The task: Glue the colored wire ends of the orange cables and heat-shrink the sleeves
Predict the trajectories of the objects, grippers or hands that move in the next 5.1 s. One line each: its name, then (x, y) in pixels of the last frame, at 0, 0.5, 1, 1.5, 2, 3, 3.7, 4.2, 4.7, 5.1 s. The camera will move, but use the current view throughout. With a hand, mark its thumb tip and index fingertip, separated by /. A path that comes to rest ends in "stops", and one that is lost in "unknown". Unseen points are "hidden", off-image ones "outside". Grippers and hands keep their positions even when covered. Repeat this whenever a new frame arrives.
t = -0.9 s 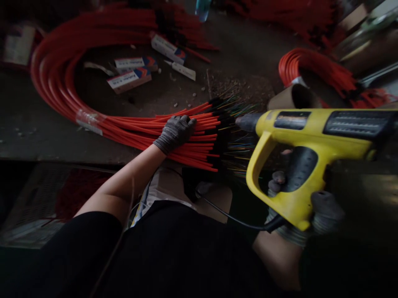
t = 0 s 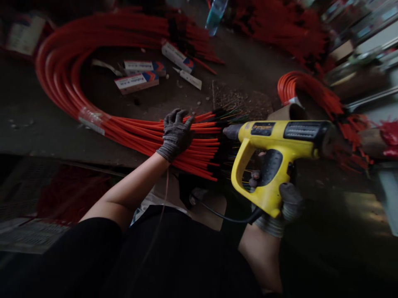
yellow heat gun: (275, 151) (271, 161) (274, 155) (264, 147) (271, 150) (266, 148) (266, 147) (274, 145) (270, 138) (266, 130)
left hand: (193, 133)/(195, 123) (192, 133)/(192, 129) (195, 136)/(193, 138) (187, 128)/(190, 117) (191, 121)/(191, 127) (197, 133)/(196, 129) (192, 130)/(188, 111) (199, 136)/(194, 137) (194, 130)/(192, 119) (198, 136)/(197, 126)
right hand: (279, 180)/(277, 153) (269, 187)/(272, 166) (268, 186)/(275, 162) (259, 176)/(267, 155) (262, 181)/(274, 157) (260, 182)/(271, 157) (258, 179)/(270, 154) (262, 177)/(278, 151) unknown

